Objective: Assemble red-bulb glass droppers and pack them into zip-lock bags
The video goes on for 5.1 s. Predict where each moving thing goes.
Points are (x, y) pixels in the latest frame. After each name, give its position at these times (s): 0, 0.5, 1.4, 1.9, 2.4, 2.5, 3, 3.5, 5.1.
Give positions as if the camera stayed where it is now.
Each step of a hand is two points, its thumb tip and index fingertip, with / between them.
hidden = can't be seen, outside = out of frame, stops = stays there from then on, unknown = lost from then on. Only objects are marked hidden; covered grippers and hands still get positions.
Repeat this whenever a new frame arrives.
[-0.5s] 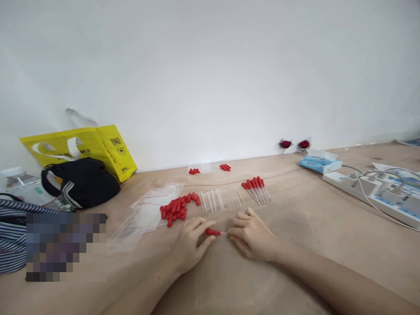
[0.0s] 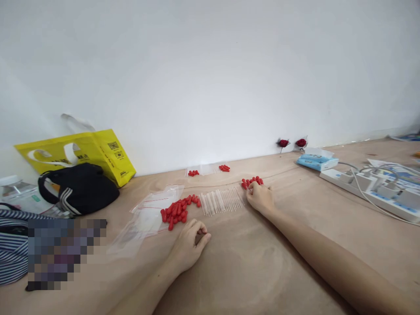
red rubber bulb: hidden hidden (179, 217) (205, 227) (212, 237) (211, 231) (210, 227) (207, 229) (240, 183)
clear glass dropper tube: hidden hidden (242, 198) (232, 215) (229, 227) (228, 228) (224, 229) (223, 232) (246, 195)
left hand: (207, 233)/(206, 237) (207, 234)/(205, 237) (184, 214)/(182, 215) (201, 228)/(202, 230) (214, 237)/(219, 236) (213, 233)/(218, 235) (212, 227)/(215, 235) (213, 229)/(215, 233) (208, 234)/(208, 234)
right hand: (250, 190)/(249, 189) (250, 191)/(251, 191) (241, 192)/(243, 194) (240, 219)/(232, 216) (236, 229)/(233, 232) (235, 231)/(233, 233) (230, 235)/(229, 238) (230, 237)/(228, 241) (245, 192)/(245, 192)

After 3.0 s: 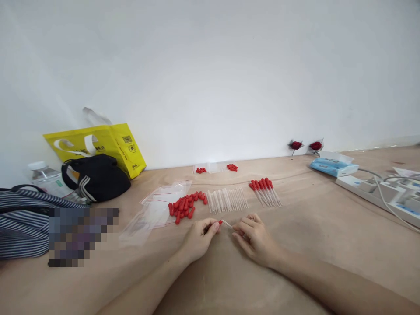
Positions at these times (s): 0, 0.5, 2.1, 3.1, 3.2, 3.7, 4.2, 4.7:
red rubber bulb: (217, 224) (214, 225) (250, 182) (247, 185) stops
clear glass dropper tube: (231, 227) (230, 230) (255, 194) hidden hidden (254, 197) stops
red rubber bulb: hidden hidden hidden (176, 209) (175, 210) (189, 211) (213, 229) (214, 226)
clear glass dropper tube: hidden hidden hidden hidden (245, 200) (242, 217) (236, 225) (230, 230)
left hand: (219, 224)/(220, 233) (219, 226)/(221, 230) (214, 230)/(214, 230) (183, 206)/(179, 208) (182, 207)/(177, 209) (192, 211)/(191, 215) (217, 229)/(220, 231) (218, 228)/(221, 230)
right hand: (236, 233)/(235, 236) (236, 236)/(233, 240) (253, 192)/(253, 192) unknown

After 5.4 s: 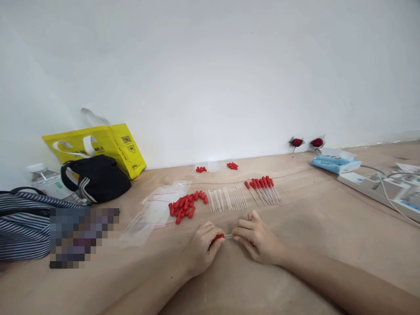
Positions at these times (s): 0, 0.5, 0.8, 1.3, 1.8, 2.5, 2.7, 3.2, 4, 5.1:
red rubber bulb: (218, 237) (218, 232) (240, 192) (246, 184) stops
clear glass dropper tube: (233, 236) (232, 232) (251, 202) hidden hidden (253, 197) stops
red rubber bulb: hidden hidden hidden hidden hidden (180, 208) (184, 209) (216, 228) (213, 226) (220, 235)
clear glass dropper tube: hidden hidden hidden hidden (242, 198) (246, 207) (249, 213) (236, 225) (227, 230) (233, 235)
left hand: (224, 237)/(225, 242) (223, 235)/(225, 237) (214, 231)/(215, 226) (216, 232)/(216, 232) (207, 223)/(206, 224) (185, 203)/(182, 208) (191, 206)/(189, 210) (218, 230)/(222, 228) (218, 226)/(221, 228) (221, 235)/(228, 236)
right hand: (238, 236)/(235, 242) (233, 236)/(231, 239) (251, 205)/(248, 206) (254, 191)/(253, 192) (242, 192)/(247, 197) (249, 207)/(251, 211) (250, 215)/(248, 217) (241, 227)/(236, 229) (234, 237)/(229, 237) (233, 237)/(231, 239)

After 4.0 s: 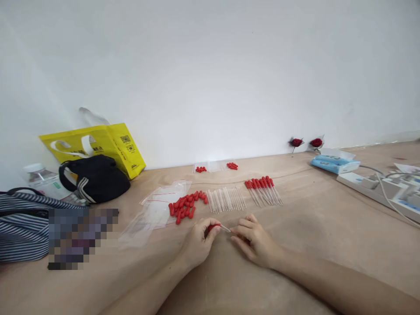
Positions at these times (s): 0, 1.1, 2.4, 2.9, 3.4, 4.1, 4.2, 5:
red rubber bulb: (214, 227) (221, 235) (248, 184) stops
clear glass dropper tube: (228, 230) (234, 235) hidden hidden hidden hidden (253, 196) (253, 196)
red rubber bulb: hidden hidden hidden (201, 202) (206, 215) (208, 227) stops
clear glass dropper tube: hidden hidden hidden (243, 200) (241, 199) (238, 191) (244, 203) (227, 230)
left hand: (218, 227)/(221, 229) (222, 235)/(229, 236) (216, 231)/(216, 231) (207, 200)/(202, 205) (202, 216)/(201, 220) (212, 228)/(214, 229) (213, 229)/(216, 226) (216, 227)/(219, 233)
right hand: (235, 237)/(230, 237) (234, 238)/(232, 239) (252, 190)/(253, 189) (244, 196)/(248, 201) (241, 196)/(246, 202) (242, 198)/(243, 202) (243, 211)/(242, 214) (235, 236)/(232, 242)

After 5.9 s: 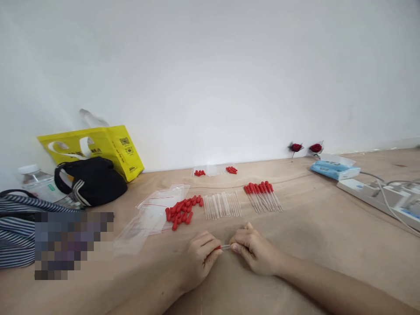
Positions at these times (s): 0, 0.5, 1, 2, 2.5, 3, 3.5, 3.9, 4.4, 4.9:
red rubber bulb: (217, 249) (217, 230) (243, 190) stops
clear glass dropper tube: (229, 247) (232, 236) hidden hidden (250, 205) (250, 205) (250, 205) (250, 205) (250, 205) hidden
red rubber bulb: hidden hidden hidden (203, 205) (214, 243) (213, 235) (211, 242) (216, 251) (219, 244) (243, 190)
clear glass dropper tube: hidden hidden hidden (241, 199) (236, 232) (230, 236) (228, 243) (231, 248) (233, 243) (250, 203)
left hand: (222, 249)/(223, 256) (213, 236)/(216, 222) (209, 239)/(211, 239) (202, 208)/(201, 212) (217, 245)/(220, 240) (215, 237)/(219, 236) (217, 242)/(219, 247) (221, 251)/(223, 256) (219, 246)/(229, 244) (210, 240)/(212, 231)
right hand: (234, 246)/(232, 256) (238, 233)/(237, 240) (248, 199)/(247, 198) (242, 195)/(243, 200) (244, 234)/(236, 234) (237, 240)/(231, 242) (236, 245)/(231, 250) (236, 246)/(233, 253) (231, 248)/(227, 248) (252, 200)/(251, 199)

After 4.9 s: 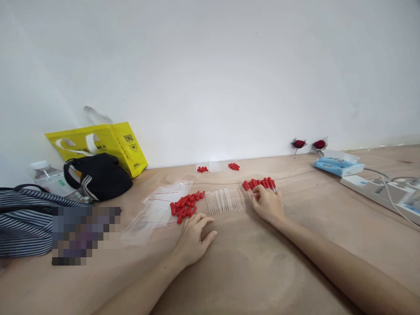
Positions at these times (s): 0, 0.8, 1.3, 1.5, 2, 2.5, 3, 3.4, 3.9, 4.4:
red rubber bulb: hidden hidden (198, 195) (199, 194) (214, 230) (217, 229) (214, 232) (219, 242) (219, 241) (238, 194)
clear glass dropper tube: hidden (240, 199) (241, 200) (248, 202) (240, 222) (234, 229) (230, 234) (234, 241) (234, 242) (248, 205)
left hand: (213, 232)/(215, 224) (213, 232)/(214, 227) (203, 197)/(203, 196) (204, 195)/(204, 196) (211, 235)/(217, 231) (219, 230)/(220, 232) (219, 232)/(222, 235) (225, 242)/(226, 248) (226, 243)/(227, 248) (213, 228)/(211, 215)
right hand: (254, 196)/(253, 194) (243, 194)/(247, 198) (245, 196)/(248, 198) (250, 204)/(254, 208) (246, 225)/(239, 222) (240, 235)/(233, 236) (237, 238)/(229, 239) (240, 240)/(235, 245) (235, 238)/(233, 247) (246, 207)/(242, 205)

